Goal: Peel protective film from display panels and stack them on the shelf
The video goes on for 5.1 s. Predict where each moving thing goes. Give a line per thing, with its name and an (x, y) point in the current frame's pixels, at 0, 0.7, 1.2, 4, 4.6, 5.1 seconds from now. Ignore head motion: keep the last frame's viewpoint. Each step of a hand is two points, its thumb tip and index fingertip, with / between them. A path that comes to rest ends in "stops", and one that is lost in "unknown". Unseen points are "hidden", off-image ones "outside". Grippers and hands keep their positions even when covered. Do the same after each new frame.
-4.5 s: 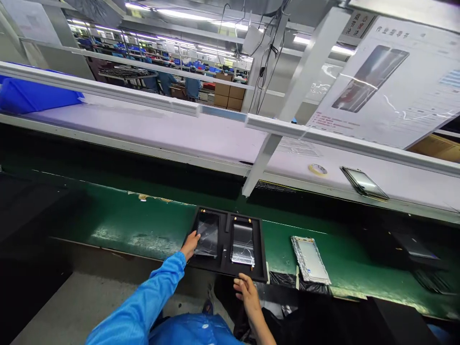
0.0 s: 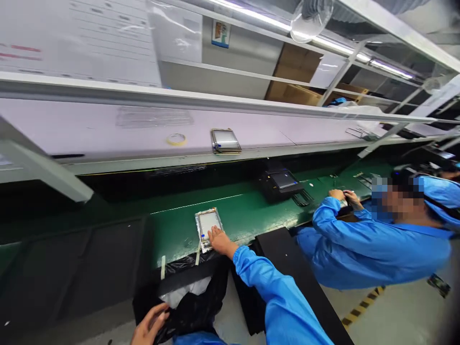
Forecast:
gold-edged display panel: (208, 228) (168, 286) (159, 300) (148, 310) (228, 135) (225, 138)
left hand: (164, 314)/(167, 307) (159, 287)/(166, 300) (152, 301)/(168, 303) (125, 330)/(146, 317) unknown
right hand: (213, 240)/(208, 232) outside/(161, 307) outside (166, 307)/(170, 284) (234, 137)/(235, 137) (228, 169)/(223, 163)

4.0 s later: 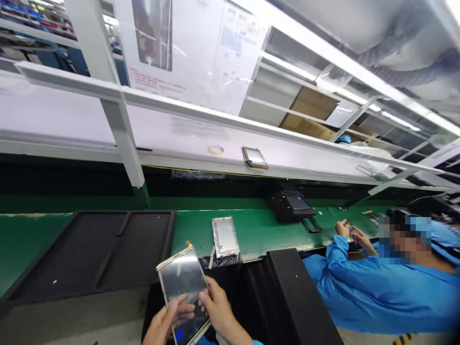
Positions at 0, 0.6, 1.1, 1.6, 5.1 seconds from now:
gold-edged display panel: (185, 293) (259, 155) (254, 158) stops
gold-edged display panel: (225, 236) (225, 236) (225, 236) (224, 233) (224, 286)
right hand: (201, 293)/(200, 275) (265, 157)/(265, 157) (259, 183)/(255, 177) (229, 248)/(221, 242) (223, 306)/(220, 303)

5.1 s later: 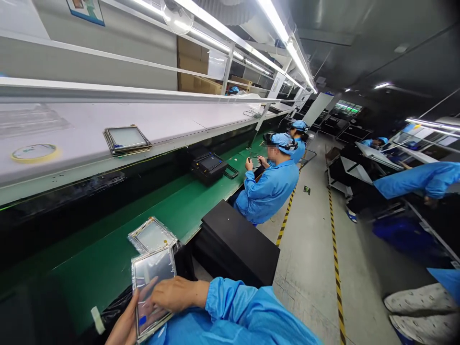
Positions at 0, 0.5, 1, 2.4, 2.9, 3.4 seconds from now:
gold-edged display panel: (155, 287) (139, 321) (123, 343) outside outside outside
left hand: (141, 289)/(157, 279) (123, 319)/(144, 303) outside/(126, 318) outside outside outside

